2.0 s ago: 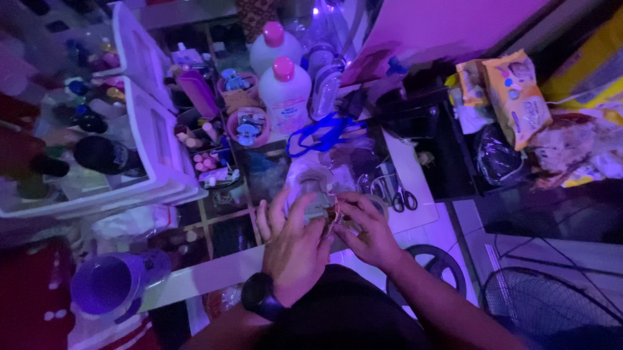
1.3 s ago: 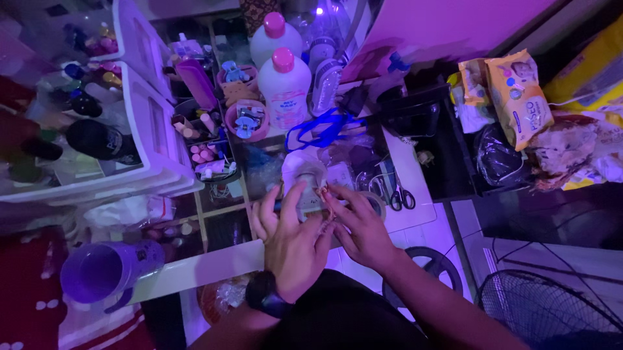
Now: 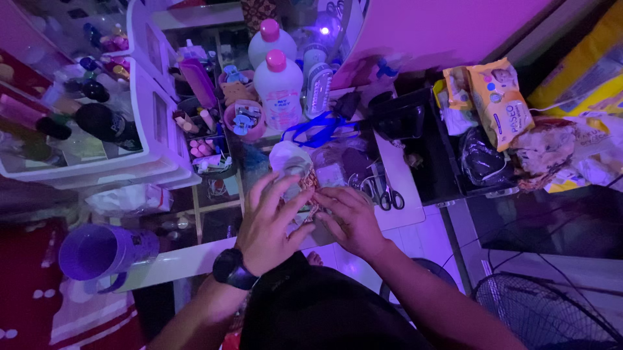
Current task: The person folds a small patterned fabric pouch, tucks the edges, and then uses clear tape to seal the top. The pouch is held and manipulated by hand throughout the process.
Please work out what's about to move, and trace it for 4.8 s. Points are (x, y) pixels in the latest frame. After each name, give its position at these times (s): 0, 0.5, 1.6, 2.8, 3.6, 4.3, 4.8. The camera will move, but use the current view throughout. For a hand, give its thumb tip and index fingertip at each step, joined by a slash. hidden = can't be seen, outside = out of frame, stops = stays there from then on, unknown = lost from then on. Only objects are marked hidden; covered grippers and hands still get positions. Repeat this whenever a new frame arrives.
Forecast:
brown patterned paper pouch: (297, 179) (296, 183) (303, 190) (307, 190) (309, 193) stops
left hand: (310, 228)/(310, 190) (257, 188)/(240, 146) (295, 224)/(279, 193) (309, 169)/(313, 162) (307, 160)/(309, 156) (309, 168)/(314, 160) (307, 166)/(309, 163)
right hand: (319, 218)/(314, 195) (311, 226)/(330, 193) (322, 221)/(320, 186) (326, 227)/(319, 191) (325, 177)/(322, 168) (320, 186)/(325, 165) (321, 175)/(317, 167)

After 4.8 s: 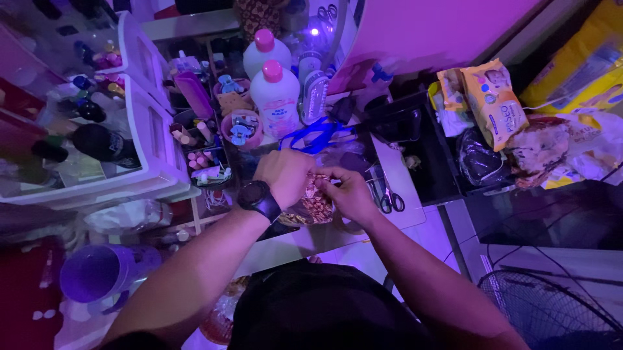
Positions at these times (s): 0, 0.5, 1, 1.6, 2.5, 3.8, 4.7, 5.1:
brown patterned paper pouch: (311, 202) (312, 204) (307, 200) (308, 201) (311, 194) (311, 194) (309, 189) (308, 197)
left hand: (304, 175)/(305, 172) (320, 186)/(307, 180) (309, 173)/(314, 168) (307, 172)/(306, 172) (303, 231)/(317, 206) (306, 225)/(301, 218) (303, 225)/(305, 226) (292, 200)/(286, 196)
right hand: (318, 183)/(314, 174) (320, 182)/(314, 174) (317, 183)/(317, 171) (316, 182)/(313, 176) (319, 235)/(328, 224) (324, 226)/(323, 220) stops

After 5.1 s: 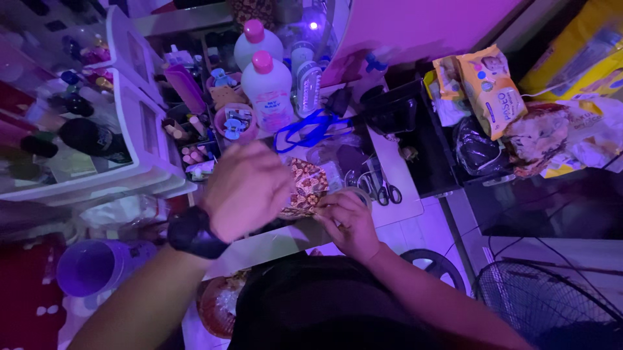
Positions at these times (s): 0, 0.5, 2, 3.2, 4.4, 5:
left hand: (285, 192)/(279, 189) (293, 162)/(305, 155) (300, 159)/(298, 157) (312, 170)/(301, 165) (304, 171)/(300, 157) (304, 170)/(304, 157)
right hand: (317, 219)/(320, 214) (330, 179)/(336, 162) (317, 177)/(317, 168) (314, 218)/(323, 173) (316, 176)/(313, 165) (312, 180)/(312, 165)

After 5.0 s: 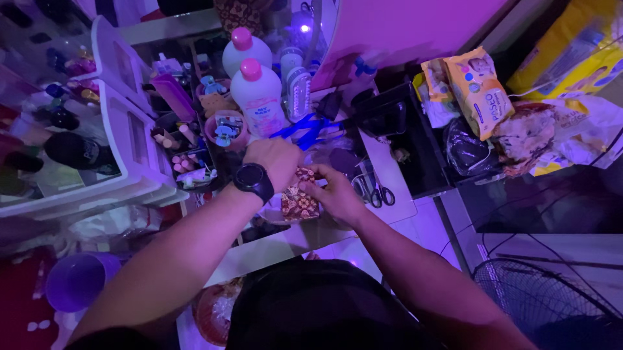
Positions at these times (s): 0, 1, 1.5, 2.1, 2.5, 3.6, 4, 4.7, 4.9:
left hand: (293, 176)/(292, 164) (306, 174)/(300, 161) (306, 171)/(306, 159) (297, 162)/(297, 154) (278, 157)/(283, 146) (303, 165)/(304, 155) (308, 163)/(306, 156) (288, 157)/(287, 154) (307, 198)/(304, 184)
right hand: (302, 186)/(301, 171) (302, 188)/(307, 167) (300, 188)/(309, 171) (302, 187)/(307, 170) (302, 187)/(309, 172) (302, 187)/(310, 173) (311, 179)/(310, 173) stops

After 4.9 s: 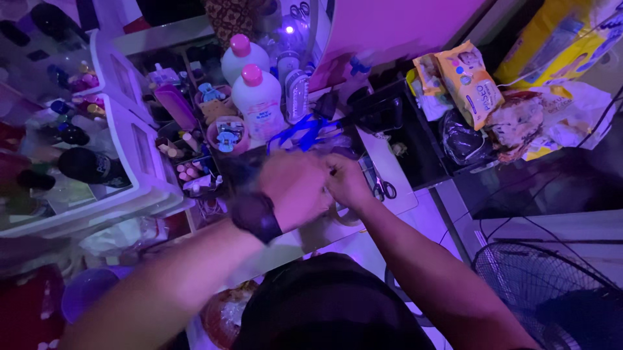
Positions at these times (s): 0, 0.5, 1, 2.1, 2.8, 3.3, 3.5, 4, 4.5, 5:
left hand: (318, 195)/(314, 182) (317, 217)/(315, 218) (318, 217)/(316, 219) (270, 190)/(269, 186) (287, 232)/(263, 182) (301, 232)/(282, 184) (298, 229)/(280, 183) (295, 241)/(276, 187) (299, 247)/(283, 192) (301, 249)/(288, 195)
right hand: (315, 173)/(317, 170) (337, 223)/(333, 216) (330, 221)/(331, 212) (338, 223)/(329, 213) (308, 182)/(317, 179) (307, 186)/(311, 182) (307, 187)/(309, 182) (313, 187)/(311, 179) (313, 194)/(308, 184) (316, 191)/(307, 182)

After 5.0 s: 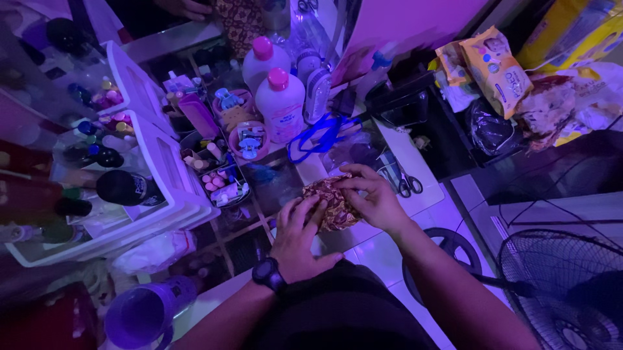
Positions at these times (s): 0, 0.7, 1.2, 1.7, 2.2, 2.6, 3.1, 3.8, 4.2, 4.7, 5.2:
left hand: (338, 255)/(322, 201) (339, 253)/(323, 202) (333, 241)/(321, 207) (326, 234)/(320, 226) (324, 233)/(319, 227) (323, 232)/(321, 224) (326, 233)/(321, 222) (327, 234)/(328, 219) (323, 232)/(330, 218) (327, 231)/(331, 219) (328, 231)/(324, 220)
right hand: (347, 195)/(338, 186) (346, 194)/(345, 191) (338, 202)/(345, 195) (341, 203)/(346, 197) (351, 208)/(348, 192) (342, 231)/(333, 199) (344, 229)/(345, 205) (341, 235)/(341, 227) (332, 230)/(339, 227) (340, 241)/(337, 207) (346, 228)/(343, 215)

